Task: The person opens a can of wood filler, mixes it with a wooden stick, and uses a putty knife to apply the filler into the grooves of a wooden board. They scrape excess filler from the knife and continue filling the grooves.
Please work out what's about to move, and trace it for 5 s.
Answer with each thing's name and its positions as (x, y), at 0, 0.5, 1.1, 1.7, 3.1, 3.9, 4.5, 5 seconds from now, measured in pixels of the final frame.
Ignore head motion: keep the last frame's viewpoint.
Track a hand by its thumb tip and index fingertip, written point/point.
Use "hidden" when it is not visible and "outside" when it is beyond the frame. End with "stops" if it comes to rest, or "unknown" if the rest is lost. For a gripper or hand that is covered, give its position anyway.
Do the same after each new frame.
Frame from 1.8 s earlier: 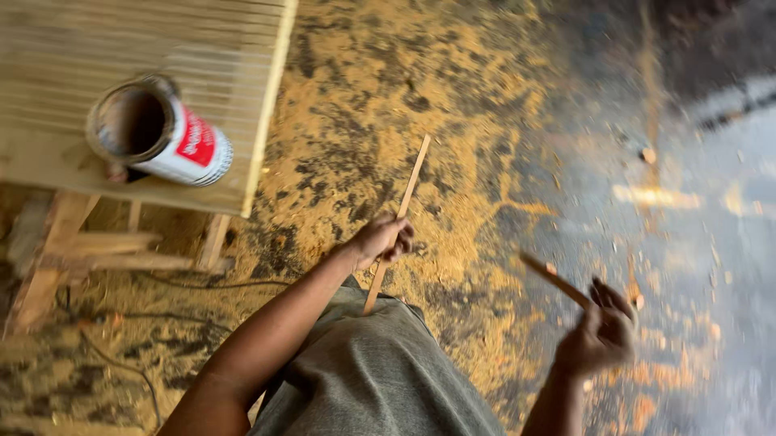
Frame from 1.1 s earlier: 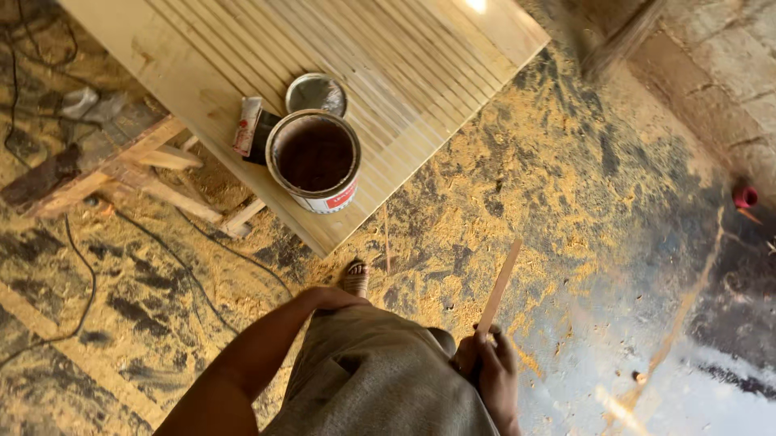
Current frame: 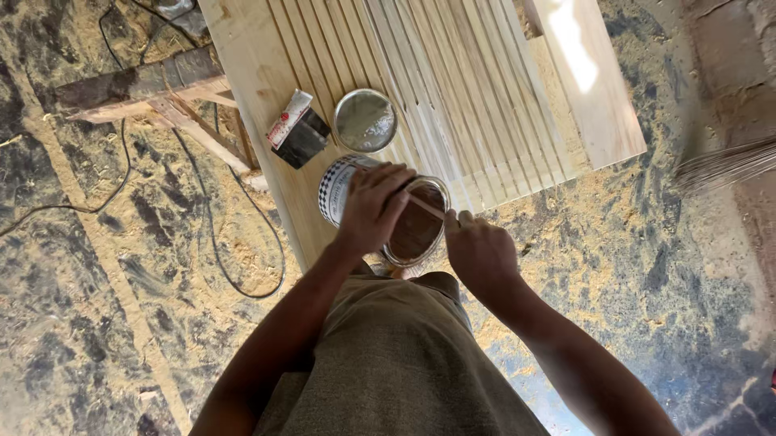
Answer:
open can of wood filler: (386, 210) (371, 205) (370, 203) (365, 200) (375, 207) (331, 206) (322, 194) (322, 194)
short wooden stick: (439, 214) hidden hidden (398, 222) (425, 262) (423, 260) outside hidden
left hand: (405, 188)/(410, 169) (410, 205)/(416, 183) (400, 200)/(412, 181) (367, 177)/(382, 158) (383, 180)/(395, 164) (280, 181)/(299, 162) (349, 317)/(362, 284) (381, 293)/(379, 284)
right hand: (461, 230)/(459, 217) (424, 230)/(430, 229) (400, 246)/(394, 237) (412, 227)/(414, 228) (450, 274)/(458, 276) (437, 287)/(438, 272) outside outside

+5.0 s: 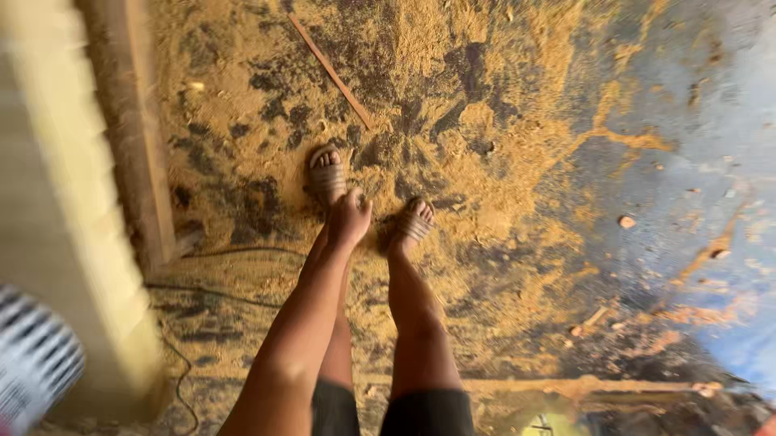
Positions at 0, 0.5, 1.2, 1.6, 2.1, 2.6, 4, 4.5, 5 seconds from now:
long wooden stick: (330, 70) (336, 77) (582, 264) outside hidden hidden outside hidden hidden
left hand: (367, 201)/(358, 192) (361, 110)/(355, 114) (443, 292)/(446, 273) outside outside outside outside outside outside
right hand: (518, 332)/(520, 323) (471, 260)/(478, 252) (489, 321)/(485, 293) outside outside outside outside unknown

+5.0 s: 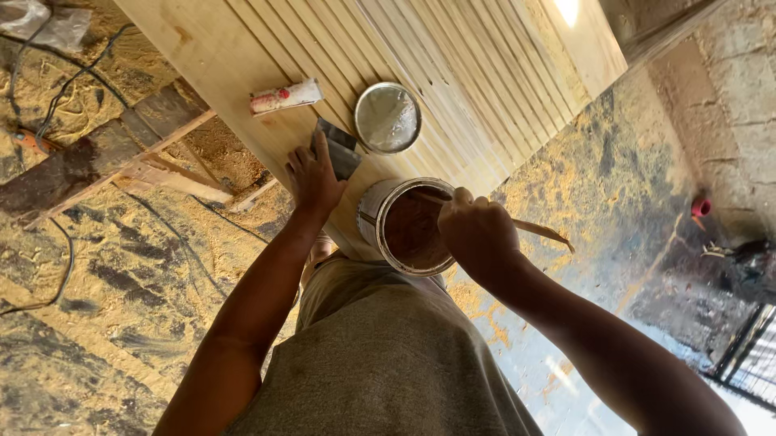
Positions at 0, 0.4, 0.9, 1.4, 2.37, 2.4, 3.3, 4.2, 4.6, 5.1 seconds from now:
open can of wood filler: (410, 225) (410, 225) (410, 225) (447, 231) (489, 233) (489, 233) (461, 233) stops
long wooden stick: (495, 219) (500, 241) (501, 250) (517, 259) (505, 252) (505, 252) (547, 285) (593, 288) (588, 283) (612, 274)
large dark metal scraper plate: (338, 155) (330, 162) (380, 144) (496, 167) (506, 194) (506, 194) (411, 158) (425, 192) (454, 207) (470, 213)
small dark metal scraper plate: (338, 132) (335, 135) (334, 148) stops
left hand: (347, 182)/(317, 128) (330, 180)/(302, 143) (371, 160)/(370, 150) (488, 186)/(480, 183) (485, 202)/(489, 195) (484, 201)/(487, 195) (390, 152)/(394, 146) (405, 168)/(418, 160) (434, 180)/(452, 178) (450, 186)/(470, 188)
right hand: (461, 217)/(470, 222) (476, 236)/(477, 235) (488, 247)/(485, 242) (492, 249)/(494, 254) (474, 248)/(462, 253) (474, 248)/(461, 251) (542, 283)/(537, 276) (609, 296)/(615, 284) (591, 285)/(598, 280) (609, 275)/(593, 260)

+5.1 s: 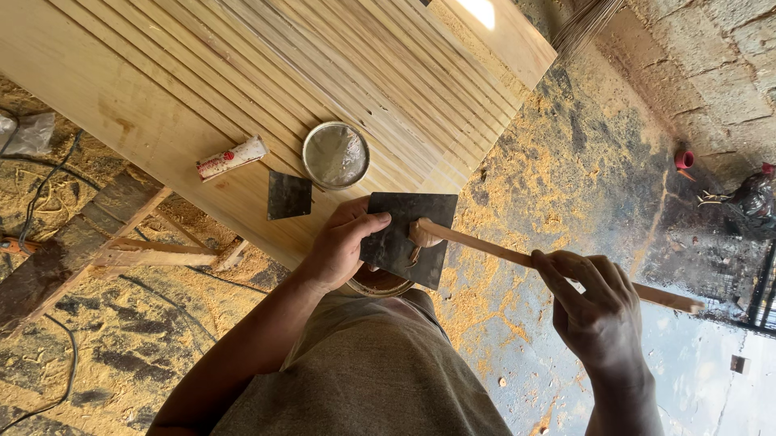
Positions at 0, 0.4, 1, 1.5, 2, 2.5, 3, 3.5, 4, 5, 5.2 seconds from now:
open can of wood filler: (381, 276) (381, 276) (381, 276) (381, 276) (404, 261) (418, 261) (414, 258) (380, 261) stops
long wooden stick: (555, 265) (578, 261) (559, 265) (543, 291) (490, 280) (474, 270) (468, 266) (512, 287) (552, 280) (603, 284) (603, 278)
large dark metal scraper plate: (407, 236) (399, 236) (377, 214) (350, 188) (406, 202) (422, 211) (419, 211) (364, 196) (368, 217) (405, 228) (399, 223)
left hand: (382, 216)/(402, 213) (374, 217)/(391, 218) (350, 201)/(362, 200) (321, 189)/(329, 173) (383, 203)/(391, 205) (404, 208)/(415, 205) (400, 208)/(407, 210) (340, 196)/(346, 189) (341, 207)/(351, 200) (372, 208)/(388, 202) (366, 205)/(382, 201)
right hand: (554, 267)/(534, 255) (576, 258)/(556, 245) (565, 265)/(550, 256) (520, 291)/(515, 274) (460, 266)/(463, 263) (433, 273)/(442, 282) (438, 276)/(437, 279) (504, 286)/(487, 280) (564, 291)/(553, 273) (592, 282)/(567, 276) (607, 282)/(580, 279)

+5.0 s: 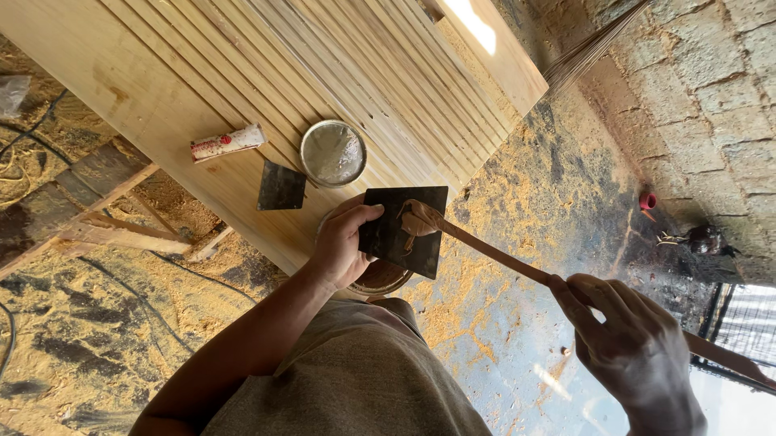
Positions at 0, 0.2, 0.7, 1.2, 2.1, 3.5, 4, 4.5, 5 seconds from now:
open can of wood filler: (373, 269) (373, 269) (373, 269) (389, 254) (377, 261) stops
long wooden stick: (587, 298) (587, 293) (501, 285) (458, 271) (499, 277) (563, 282) (520, 239) (535, 292) (567, 309)
large dark metal scraper plate: (403, 229) (397, 223) (355, 185) (424, 213) (346, 196) (389, 205) (396, 208) (385, 214) (375, 207)
left hand: (373, 205)/(389, 202) (367, 202)/(382, 200) (335, 186)/(342, 181) (406, 205)/(410, 206) (324, 193)/(336, 188) (360, 191)/(373, 187) (368, 189)/(386, 191) (357, 200)/(368, 213) (349, 201)/(367, 206)
right hand: (576, 296)/(553, 289) (590, 297)/(565, 293) (470, 279)/(465, 273) (419, 270)/(424, 275) (486, 273)/(467, 271) (555, 279)/(537, 275) (536, 261)/(533, 250) (531, 292)/(510, 279) (552, 304)/(534, 301)

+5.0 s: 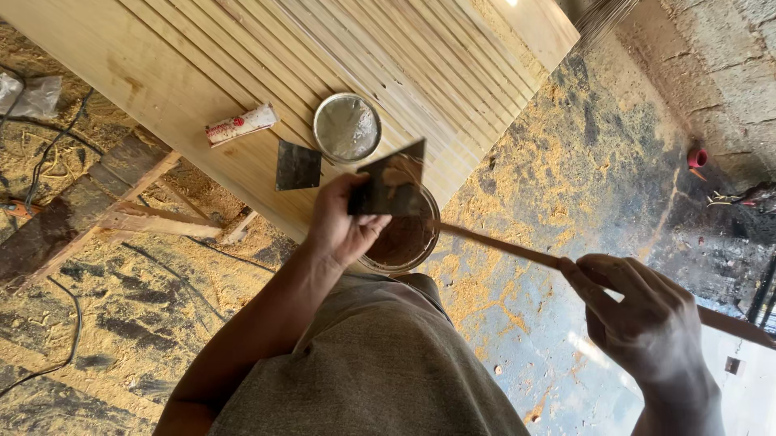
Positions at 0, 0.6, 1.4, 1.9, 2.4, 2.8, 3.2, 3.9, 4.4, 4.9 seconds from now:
open can of wood filler: (395, 237) (395, 237) (413, 235) (405, 236) (387, 236) stops
long wooden stick: (599, 279) (507, 269) (480, 251) (484, 248) (540, 264) (522, 250) (564, 268) (516, 257) (513, 261) (513, 268)
large dark metal scraper plate: (389, 182) (378, 192) (428, 186) (378, 179) (362, 186) (405, 192) (403, 195) (396, 189) (395, 187) (365, 158)
left hand: (363, 177)/(381, 181) (352, 177)/(368, 181) (401, 178)/(410, 169) (353, 175)/(363, 165) (337, 176)/(345, 168) (374, 176)/(387, 175) (373, 175)/(386, 175) (369, 174)/(379, 179) (365, 175)/(377, 179) (342, 154)/(347, 144)
right hand: (583, 274)/(562, 271) (515, 272)/(502, 259) (438, 251)/(445, 249) (473, 243)/(453, 250) (544, 270)/(530, 256) (532, 253)/(516, 246) (562, 266)/(539, 261) (525, 260)/(508, 252) (523, 268)/(509, 262) (495, 259)/(482, 253)

